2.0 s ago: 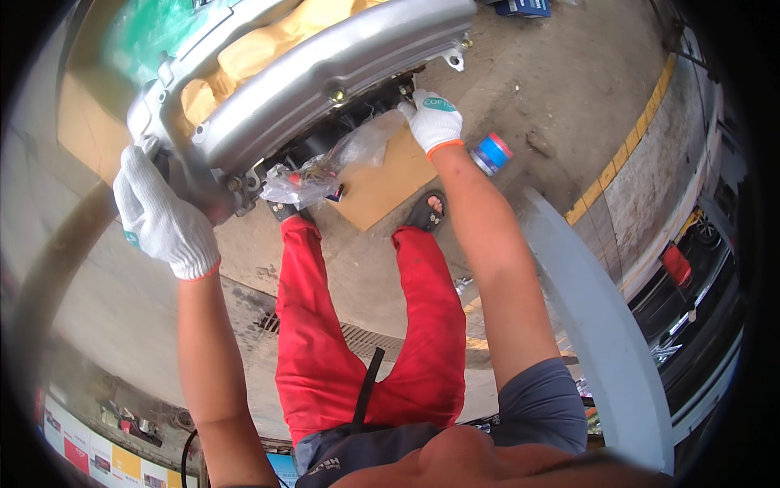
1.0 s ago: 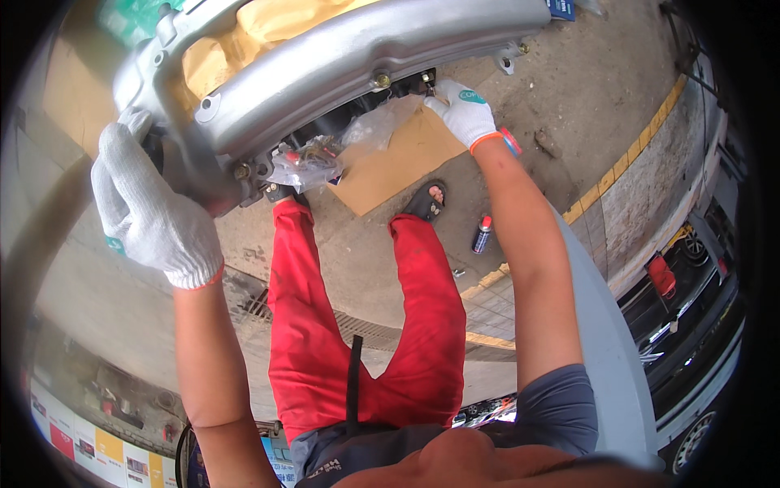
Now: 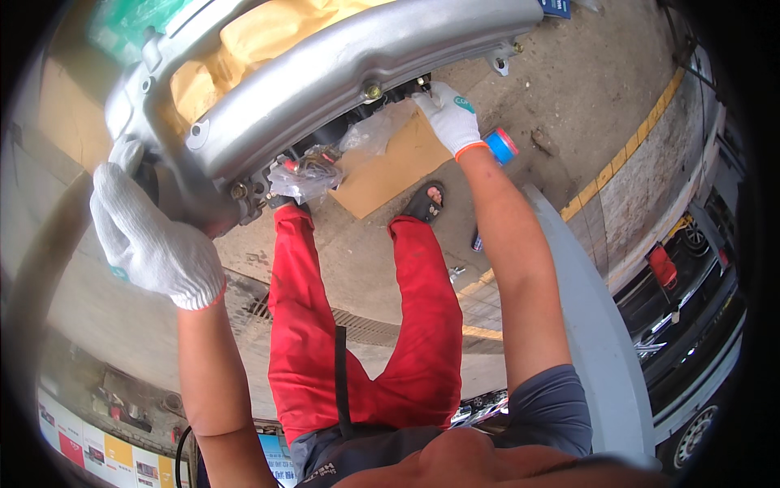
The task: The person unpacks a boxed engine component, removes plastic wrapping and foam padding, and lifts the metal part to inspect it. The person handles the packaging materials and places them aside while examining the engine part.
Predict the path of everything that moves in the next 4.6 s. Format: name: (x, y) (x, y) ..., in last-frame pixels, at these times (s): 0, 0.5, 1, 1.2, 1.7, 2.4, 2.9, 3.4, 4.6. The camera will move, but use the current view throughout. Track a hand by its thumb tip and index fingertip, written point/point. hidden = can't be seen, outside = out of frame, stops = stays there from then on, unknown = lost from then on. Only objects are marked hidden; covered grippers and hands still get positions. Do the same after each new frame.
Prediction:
engine with silver valve cover: (311, 85) (312, 94) (318, 88) (321, 82) (311, 81) (324, 82) (332, 77) (298, 123) (340, 85)
large clear plastic wrap: (305, 177) (305, 177) (305, 177) (305, 177) (305, 177) (305, 177) (305, 177) (289, 170) (271, 173)
left hand: (108, 176)/(121, 147) (106, 176)/(126, 147) (113, 167)/(137, 145) (130, 149)/(154, 140) (169, 122)/(168, 112) (209, 99)/(191, 113) (196, 104)/(184, 108) (167, 108)/(169, 84) (131, 89)/(124, 73)
right hand: (420, 93)/(427, 92) (422, 95)/(429, 91) (421, 120)/(432, 104) (411, 195)/(418, 181) (423, 276)/(424, 265) (422, 293)/(419, 285) (340, 222)/(351, 191) (330, 188)/(339, 170) (341, 138)/(345, 105)

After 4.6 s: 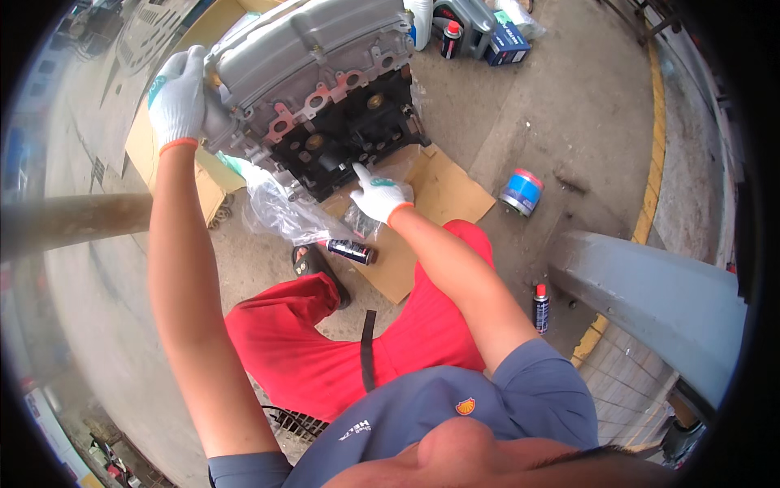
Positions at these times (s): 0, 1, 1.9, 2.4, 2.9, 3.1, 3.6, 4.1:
engine with silver valve cover: (319, 91) (314, 101) (298, 87) (290, 86) (313, 87) (315, 109) (324, 103) (315, 77)
large clear plastic wrap: (280, 210) (280, 210) (280, 210) (280, 210) (280, 210) (304, 171) (351, 104) (343, 107)
left hand: (197, 50)/(195, 59) (190, 56)/(190, 60) (220, 52)/(222, 49) (214, 51)/(214, 46) (175, 113)/(177, 111) (175, 144)/(176, 138) (193, 138)/(190, 143) (206, 133)/(197, 132)
right hand: (357, 193)/(359, 167) (458, 233)/(463, 214) (590, 167)/(601, 160) (544, 158)/(556, 151) (408, 32)/(407, 24) (364, 35)/(356, 28) (325, 71)/(325, 76) (342, 86)/(342, 86)

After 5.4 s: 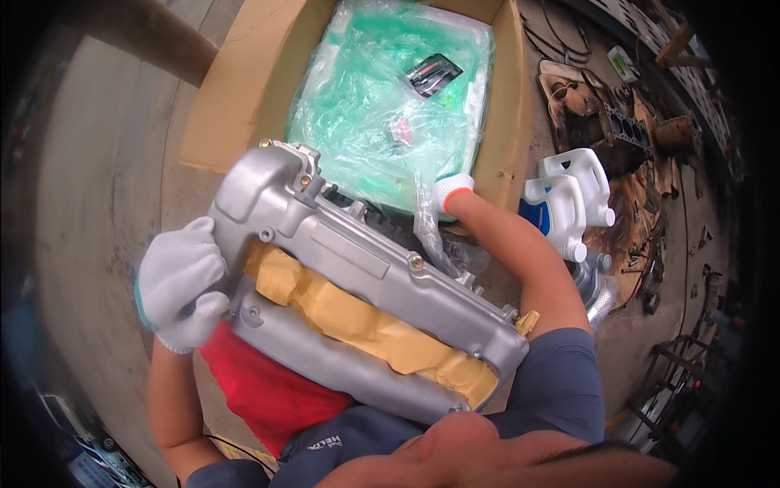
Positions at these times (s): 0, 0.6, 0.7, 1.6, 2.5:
engine with silver valve cover: (366, 290) (373, 306) (373, 308) (367, 319) (359, 319)
large clear plastic wrap: (427, 210) (448, 213) (445, 214) (428, 213) (422, 215)
left hand: (228, 292)/(220, 259) (223, 285)/(218, 258) (214, 293)/(210, 261) (213, 327)/(208, 291) (195, 325)/(194, 290)
right hand: (435, 196)/(439, 194) (452, 196)/(453, 189) (453, 196)/(453, 186) (437, 193)/(442, 185) (427, 219)/(422, 202)

